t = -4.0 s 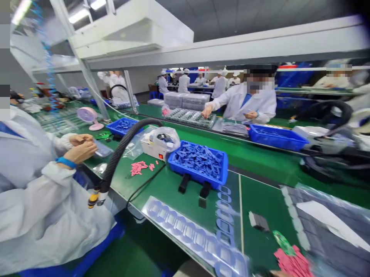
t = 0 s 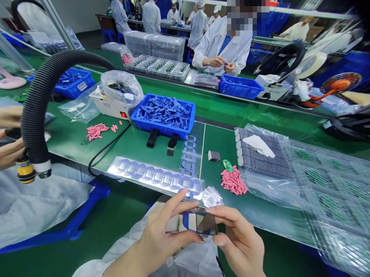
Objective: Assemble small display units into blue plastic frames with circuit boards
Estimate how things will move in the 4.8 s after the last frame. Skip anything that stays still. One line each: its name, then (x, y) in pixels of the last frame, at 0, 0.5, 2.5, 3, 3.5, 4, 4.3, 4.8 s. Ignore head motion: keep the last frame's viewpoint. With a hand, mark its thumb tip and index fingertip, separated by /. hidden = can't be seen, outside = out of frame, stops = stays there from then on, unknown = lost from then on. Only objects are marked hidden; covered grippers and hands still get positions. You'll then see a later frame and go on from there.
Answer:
blue plastic housing: (190, 222) (201, 230) hidden hidden (203, 199) (205, 213) (207, 220) (210, 233)
dark LCD glass: (206, 223) (201, 229) hidden hidden (203, 199) (205, 212) (207, 220) (209, 233)
white backlight panel: hidden hidden hidden (226, 154) (212, 186) (211, 195) (211, 204) (216, 218)
left hand: (202, 246)/(188, 190) (209, 257)/(210, 209) unknown
right hand: (214, 241)/(208, 212) (210, 245)/(205, 218) (216, 159)/(213, 144) (225, 159)/(223, 148) (209, 184)/(198, 175) (214, 190)/(198, 186) (214, 210)/(203, 193) (210, 232)/(207, 208)

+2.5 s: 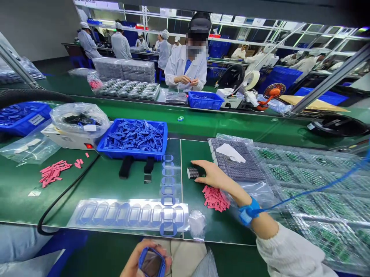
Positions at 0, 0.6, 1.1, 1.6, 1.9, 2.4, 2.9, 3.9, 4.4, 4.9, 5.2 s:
blue plastic housing: hidden hidden (178, 248) (183, 267) outside outside outside (184, 271) outside outside hidden
dark LCD glass: hidden hidden (178, 248) (182, 266) outside outside outside (184, 270) outside outside hidden
white backlight panel: hidden (203, 172) (186, 226) (186, 241) (191, 248) (199, 264) (198, 259) (195, 250) (190, 258) outside (35, 274)
right hand: (196, 178)/(190, 162) (203, 178)/(198, 167) (184, 224)/(171, 214) (188, 233)/(172, 229) (195, 252)/(180, 236) outside/(187, 254) (204, 265)/(196, 251) (212, 245)/(207, 248) (211, 253)/(204, 265) outside (36, 276)/(32, 270)

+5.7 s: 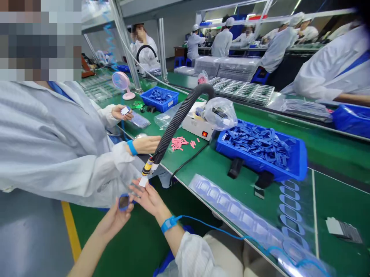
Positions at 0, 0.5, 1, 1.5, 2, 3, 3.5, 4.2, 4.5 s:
blue plastic housing: (124, 202) (139, 198) (142, 190) (205, 239) outside hidden outside outside outside
dark LCD glass: (124, 202) (139, 198) (142, 189) (205, 238) outside hidden hidden hidden hidden
white backlight panel: (143, 182) (150, 179) (151, 203) outside hidden hidden outside outside outside
left hand: (125, 196)/(129, 195) (138, 192)/(142, 192) (139, 185)/(143, 185) (198, 229)/(206, 225) outside unknown
right hand: (145, 180)/(139, 179) (151, 175)/(146, 174) (153, 201)/(148, 201) outside/(236, 257) unknown

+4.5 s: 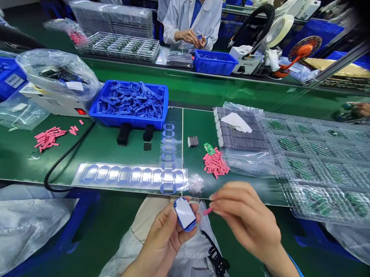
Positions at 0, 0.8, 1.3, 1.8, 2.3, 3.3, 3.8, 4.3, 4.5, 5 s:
blue plastic housing: (185, 214) (190, 220) (193, 220) (196, 220) (192, 224) (173, 242) (145, 207) (155, 188) (161, 184) (164, 183)
dark LCD glass: hidden hidden hidden hidden hidden hidden (145, 206) (155, 188) (161, 183) (164, 183)
white backlight panel: (185, 212) (189, 218) (193, 219) (195, 220) (191, 223) (169, 238) hidden hidden hidden hidden
pink connector strip: (208, 211) (197, 229) (201, 231) (205, 229) (204, 230) hidden hidden hidden hidden hidden
blue-rimmed clear cover lens: (168, 188) (168, 188) (168, 188) (168, 188) (168, 188) (168, 188) (168, 188) (172, 189) (177, 185) hidden
left hand: (177, 206)/(185, 198) (181, 211)/(189, 201) (185, 214)/(193, 203) (186, 216)/(197, 204) (182, 228)/(190, 205) (174, 258)/(184, 247) (141, 200)/(152, 196) (151, 183)/(160, 180) (157, 178)/(165, 175) (161, 177)/(169, 173)
right hand: (218, 199)/(212, 202) (215, 228)/(202, 223) (216, 234)/(204, 230) (208, 237)/(210, 214) (199, 235)/(203, 216) (174, 246)/(175, 237) (180, 202)/(186, 203) (177, 200)/(183, 201) (181, 194)/(180, 184) (174, 189)/(171, 179)

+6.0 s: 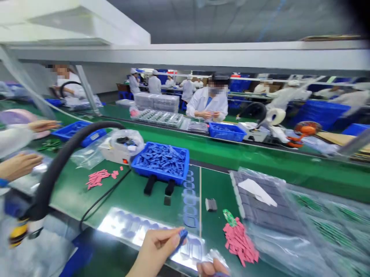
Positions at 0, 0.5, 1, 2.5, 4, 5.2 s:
blue plastic housing: (181, 238) hidden hidden outside outside outside
blue-rimmed clear cover lens: hidden (45, 259) (22, 268) outside outside outside

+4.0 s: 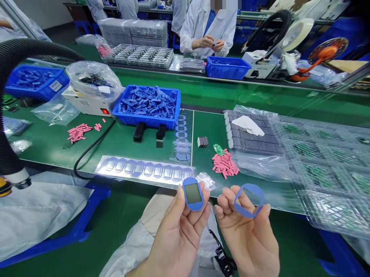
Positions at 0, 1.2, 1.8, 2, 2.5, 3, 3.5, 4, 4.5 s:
blue plastic housing: (193, 194) (199, 200) (197, 198) (196, 197) (184, 192) (187, 192) (196, 193) (202, 209) (196, 218)
dark LCD glass: (193, 193) (199, 200) (197, 198) (196, 197) hidden hidden hidden hidden hidden
blue-rimmed clear cover lens: (249, 201) (251, 210) (244, 205) (243, 204) (188, 194) (192, 194) (199, 193) (203, 205) hidden
left hand: (183, 190)/(195, 183) (187, 192)/(201, 187) (186, 192)/(195, 185) (185, 189)/(197, 185) (180, 191)/(187, 183) (183, 195)/(188, 186) (193, 206)/(197, 188) (195, 214)/(207, 202) (204, 220)/(204, 215)
right hand: (263, 206)/(235, 190) (275, 220)/(236, 204) (265, 210)/(232, 197) (260, 206)/(230, 195) (192, 206)/(197, 183) (189, 207)/(197, 182) (194, 201)/(202, 183) (208, 211)/(200, 201) (203, 216)/(198, 213)

